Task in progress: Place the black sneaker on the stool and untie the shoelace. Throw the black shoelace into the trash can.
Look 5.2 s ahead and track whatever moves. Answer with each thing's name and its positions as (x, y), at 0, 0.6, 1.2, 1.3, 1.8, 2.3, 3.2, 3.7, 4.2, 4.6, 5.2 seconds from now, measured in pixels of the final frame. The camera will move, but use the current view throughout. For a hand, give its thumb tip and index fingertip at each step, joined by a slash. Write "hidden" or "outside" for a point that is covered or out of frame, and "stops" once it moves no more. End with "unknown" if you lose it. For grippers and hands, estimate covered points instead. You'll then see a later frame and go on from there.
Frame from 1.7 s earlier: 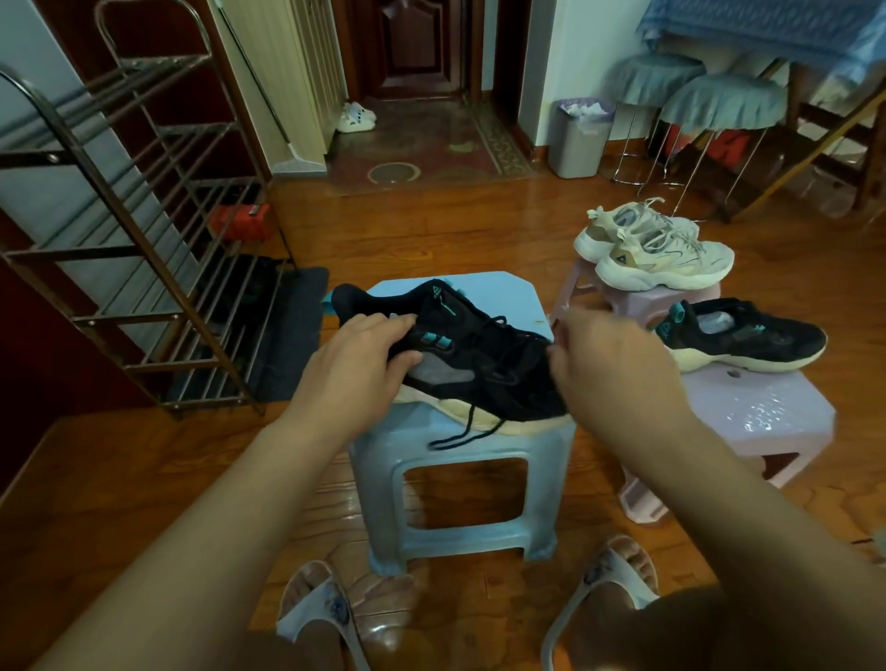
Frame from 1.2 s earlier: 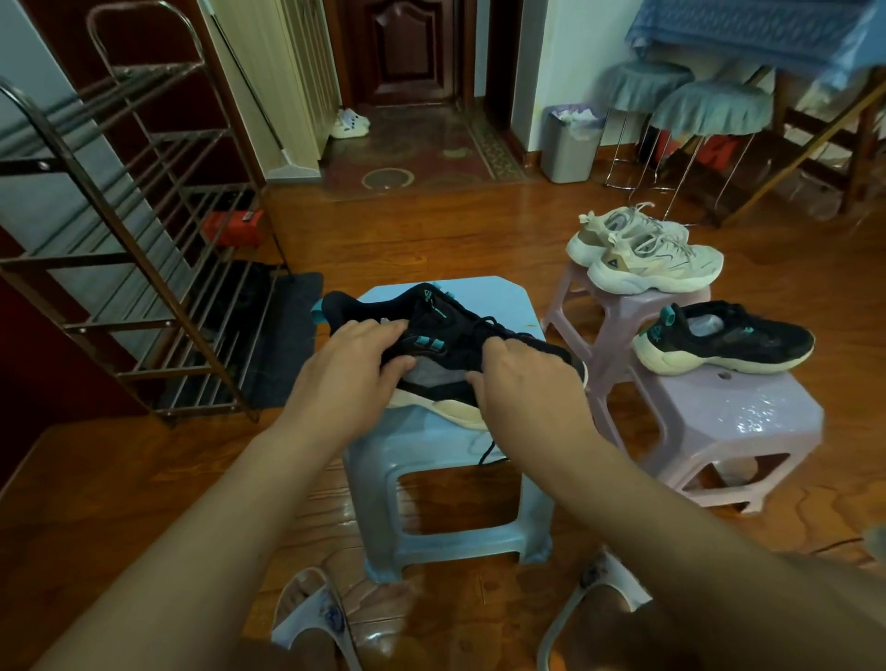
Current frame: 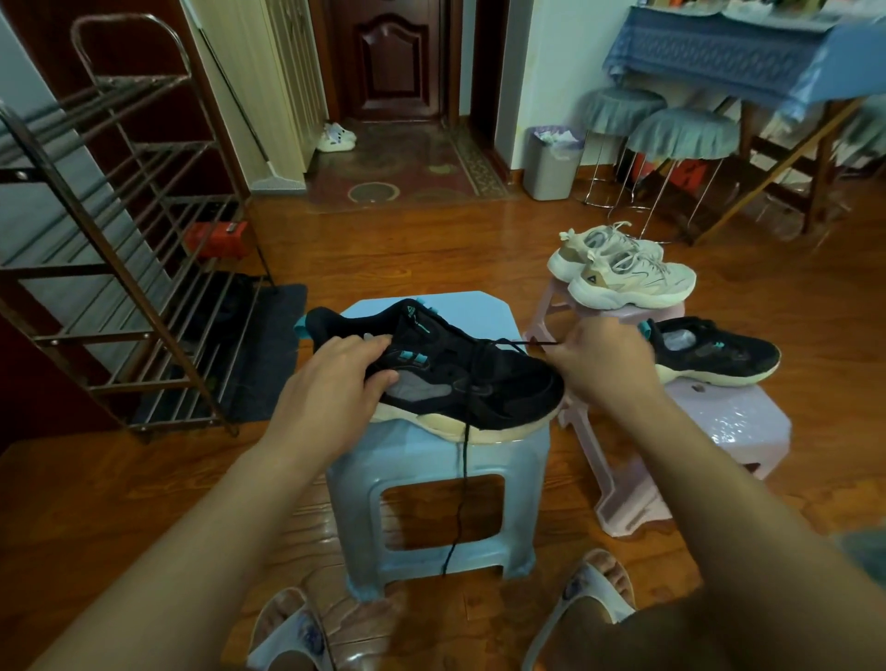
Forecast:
black sneaker with teal accents: (438, 371) (437, 373) (438, 372) (438, 371) (437, 372) (437, 369) (552, 346) (755, 418) (745, 401) stops
black shoelace: (491, 353) (462, 361) (586, 351) (649, 382) (520, 333) (588, 340) (709, 382) (796, 485) (728, 450) (374, 403) outside
left hand: (392, 361)/(389, 322) (396, 362)/(393, 325) (395, 359)/(389, 321) (396, 360)/(391, 321) (395, 362)/(390, 325) (396, 359)/(391, 327) (500, 373)/(483, 350) (716, 415)/(718, 398) (699, 392)/(703, 358) (169, 412)/(189, 411) outside
right hand: (548, 344)/(578, 366) (479, 365)/(493, 319) (618, 353)/(617, 353) (669, 355)/(678, 356) (486, 354)/(504, 305) (585, 341)/(587, 349) (752, 317)/(738, 314) outside/(862, 415) (808, 365)/(794, 385) (371, 325)/(354, 365) outside

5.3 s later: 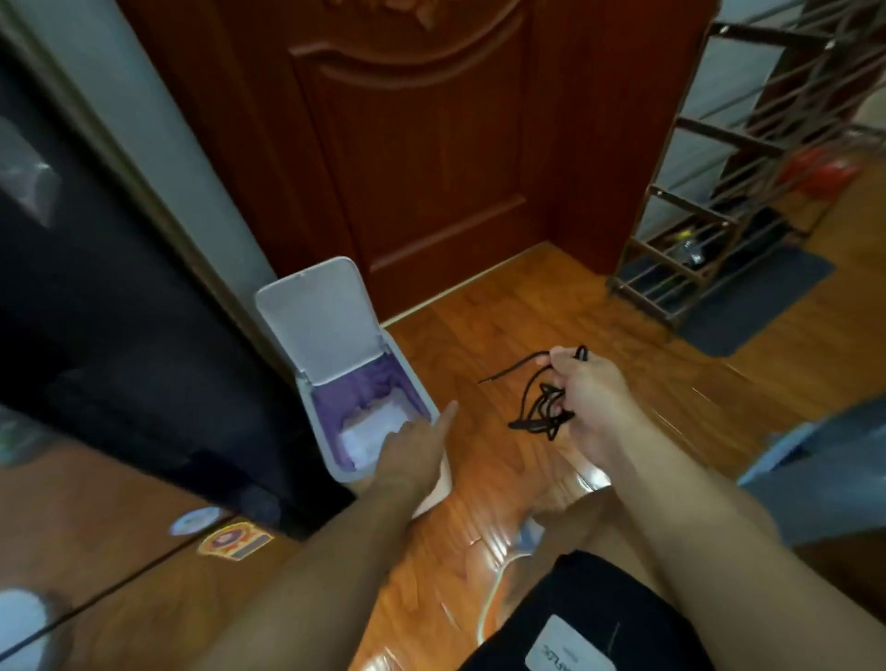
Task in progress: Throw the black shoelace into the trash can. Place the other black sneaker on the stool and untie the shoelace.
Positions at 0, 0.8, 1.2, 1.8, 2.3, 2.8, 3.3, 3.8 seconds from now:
black shoelace: (544, 403) (804, 410) (676, 332) (596, 359) stops
white flip-lid trash can with purple liner: (368, 419) (614, 355) (611, 342) stops
left hand: (430, 450)/(452, 397) (638, 401)/(700, 358) (570, 398)/(573, 354) (861, 353)/(874, 356) outside outside outside outside
right hand: (555, 355)/(543, 356) (856, 318)/(820, 331) (721, 270)/(701, 279) outside outside outside outside outside

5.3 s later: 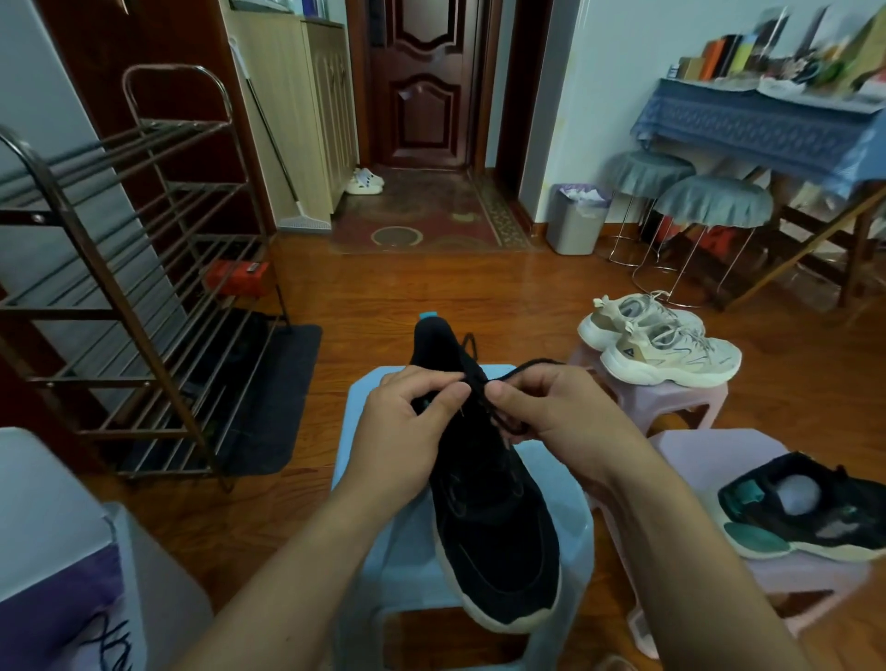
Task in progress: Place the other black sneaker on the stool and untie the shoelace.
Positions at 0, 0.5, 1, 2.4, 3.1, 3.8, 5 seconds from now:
black sneaker with teal accents: (485, 477) (491, 478) (491, 479) (500, 482) (481, 483) (421, 448) (430, 441)
black shoelace: (478, 383) (495, 392) (483, 387) (463, 365) (458, 398) (515, 427) (447, 407)
left hand: (463, 383)/(472, 375) (459, 386)/(470, 385) (459, 387)/(472, 382) (431, 344)/(447, 338) (379, 397)/(395, 352) (402, 372)/(394, 341) (459, 464)/(424, 399)
right hand: (486, 384)/(485, 404) (533, 355)/(535, 385) (546, 357)/(529, 339) (466, 387)/(459, 342) (470, 373)/(462, 350) (566, 429)/(549, 423) (465, 390)/(443, 404)

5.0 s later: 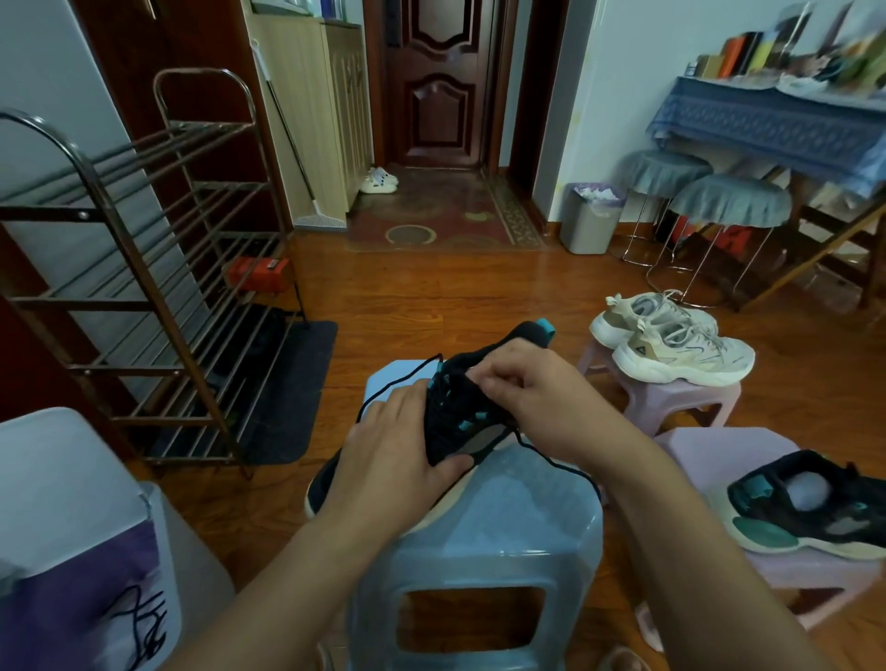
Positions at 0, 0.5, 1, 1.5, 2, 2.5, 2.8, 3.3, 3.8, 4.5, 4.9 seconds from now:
black sneaker with teal accents: (450, 422) (453, 430) (446, 430) (482, 472) (480, 476) (483, 480) (477, 463) (488, 464) (490, 469) (501, 467) (497, 452)
black shoelace: (464, 394) (469, 381) (463, 377) (475, 410) (466, 419) (467, 410) (486, 452) (576, 478) (470, 423) (481, 430) (524, 414)
left hand: (474, 449)/(441, 387) (476, 439)/(432, 370) (473, 432)/(412, 368) (483, 457)/(429, 380) (488, 460)/(449, 364) (486, 455)/(442, 364) (485, 453)/(444, 373) (493, 450)/(453, 368) (434, 433)/(437, 375) (462, 424)/(446, 379) (467, 421)/(448, 367)
right hand: (481, 378)/(460, 390) (491, 380)/(489, 366) (474, 373)/(478, 376) (472, 375)/(464, 372) (472, 406)/(469, 390) (488, 419)/(468, 401) (480, 476)/(505, 486) (751, 594)/(698, 563) (489, 432)/(477, 430) (486, 420)/(480, 425) (592, 484)/(570, 497)

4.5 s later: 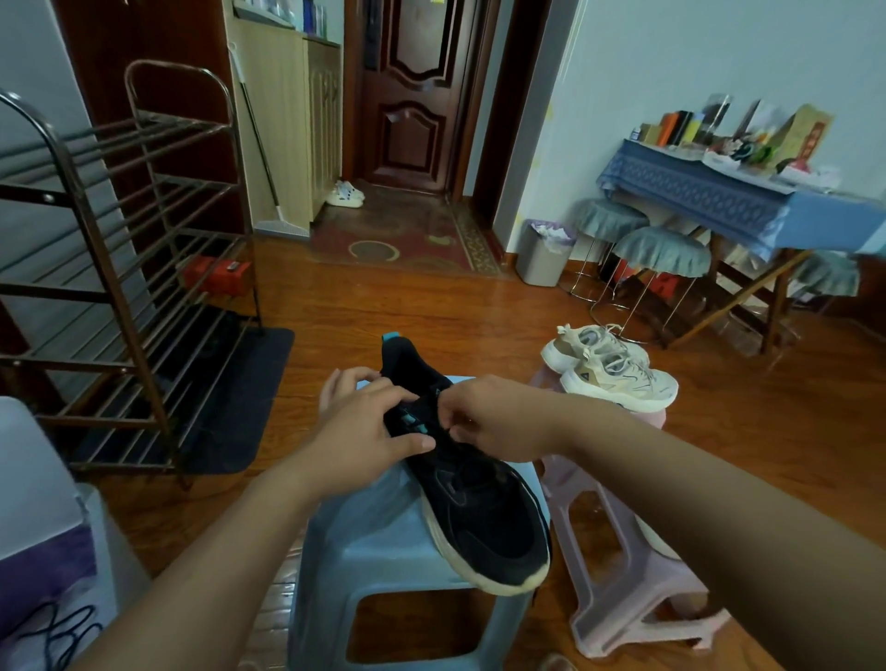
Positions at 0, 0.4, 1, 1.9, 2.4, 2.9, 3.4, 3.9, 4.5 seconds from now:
black sneaker with teal accents: (465, 470) (461, 457) (470, 466) (457, 457) (461, 458) (454, 458) (453, 455) (457, 467) (459, 465)
black shoelace: (450, 436) (489, 423) (527, 454) (468, 418) (462, 438) (459, 444) (467, 474) (454, 443) (464, 439)
left hand: (432, 430)/(418, 389) (437, 427)/(420, 378) (444, 435)/(431, 385) (427, 456)/(454, 421) (396, 460)/(397, 478) (419, 439)/(417, 390) (416, 443)/(414, 390) stops
right hand: (454, 427)/(449, 431) (545, 487)/(526, 497) (618, 557)/(579, 557) (473, 421)/(457, 394) (477, 418)/(466, 406) (466, 429)/(455, 420) (476, 485)/(469, 510) (452, 417)/(468, 433) (470, 416)/(460, 405)

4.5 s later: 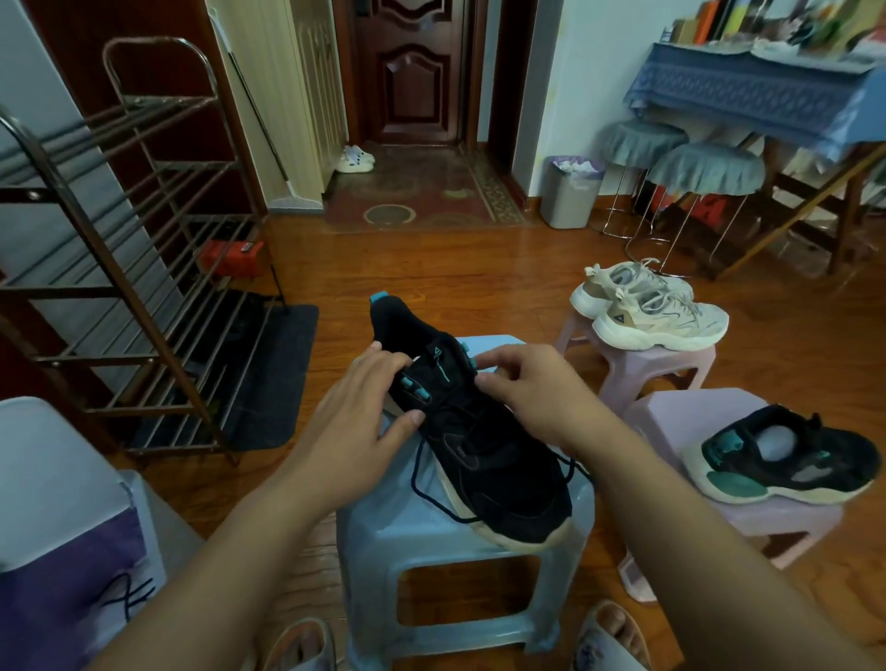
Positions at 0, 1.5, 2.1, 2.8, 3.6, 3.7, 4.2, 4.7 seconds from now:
black sneaker with teal accents: (473, 426) (472, 427) (473, 428) (455, 418) (474, 425) (473, 426) (464, 420) (454, 390)
black shoelace: (478, 398) (496, 397) (484, 379) (443, 409) (501, 405) (492, 407) (478, 425) (491, 385)
right hand: (482, 374)/(471, 363) (507, 371)/(497, 358) (500, 371)/(488, 365) (427, 408)/(446, 413) (518, 390)/(518, 409) (500, 369)/(516, 384) (483, 491)/(500, 488) (443, 453)/(456, 448)

